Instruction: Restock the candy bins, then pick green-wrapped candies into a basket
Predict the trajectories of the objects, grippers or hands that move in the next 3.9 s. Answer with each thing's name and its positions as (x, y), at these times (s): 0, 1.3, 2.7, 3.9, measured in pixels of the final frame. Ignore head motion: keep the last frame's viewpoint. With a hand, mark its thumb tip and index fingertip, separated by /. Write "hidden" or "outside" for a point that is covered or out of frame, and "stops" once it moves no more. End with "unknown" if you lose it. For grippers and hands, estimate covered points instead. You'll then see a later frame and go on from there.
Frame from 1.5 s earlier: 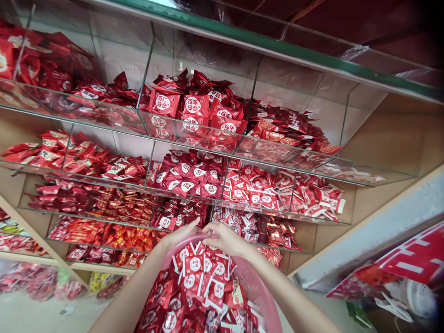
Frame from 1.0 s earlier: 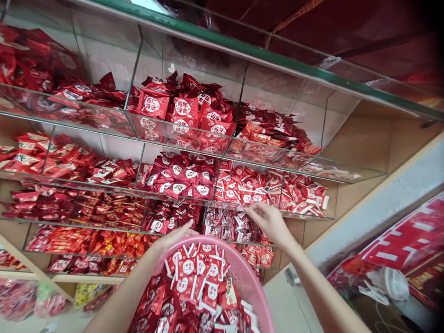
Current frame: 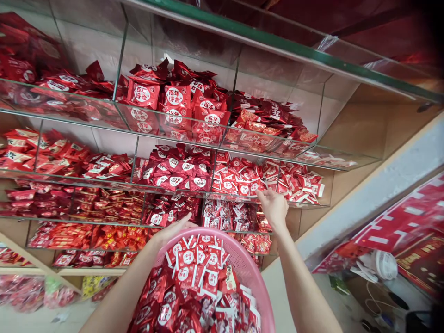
red and white candy packet: hidden hidden (221, 246) (245, 181)
right hand: (258, 189)/(259, 196) (218, 252)/(221, 256) (217, 239)/(223, 243) (243, 186)/(242, 183)

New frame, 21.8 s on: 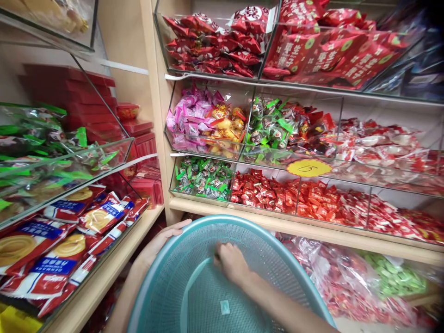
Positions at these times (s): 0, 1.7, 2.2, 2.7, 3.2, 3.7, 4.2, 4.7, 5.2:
teal plastic basket: (225, 282) hidden hidden (222, 281) (224, 294) (223, 297) (221, 293) stops
green-wrapped candy: (218, 253) (201, 268) stops
green-wrapped candy: hidden hidden hidden (220, 213) (231, 246) (226, 263) (225, 265) (211, 242) (215, 243)
green-wrapped candy: hidden hidden hidden (197, 227) (213, 252) (213, 252) (213, 252) hidden hidden
right hand: (219, 256)/(217, 254) (222, 185)/(221, 187) (225, 178)/(225, 181) (230, 206)/(232, 212) (237, 238)/(239, 246) (232, 243)/(231, 251) (236, 271)/(226, 264) (216, 255)/(213, 245) (219, 252)/(218, 242)

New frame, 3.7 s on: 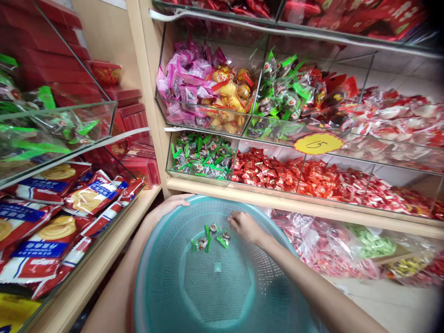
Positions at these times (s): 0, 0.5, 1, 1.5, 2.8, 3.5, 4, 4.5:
teal plastic basket: (222, 268) (220, 265) (218, 262) (218, 264) (219, 267) (218, 263) (218, 264) (218, 259)
green-wrapped candy: (224, 239) (223, 241) (210, 221) (213, 221) hidden hidden hidden hidden
left hand: (189, 205)/(196, 196) (189, 205)/(195, 196) (190, 205)/(198, 197) (189, 206)/(197, 197) (188, 208)/(195, 198) (186, 207)/(193, 196) (188, 209)/(196, 199) (182, 216)/(189, 203)
right hand: (230, 221)/(229, 228) (234, 245)/(224, 239) (215, 232)/(211, 223) (217, 229)/(216, 220) (201, 248)/(200, 241) (205, 227)/(204, 223) (215, 242)/(211, 235) (268, 233)/(264, 220)

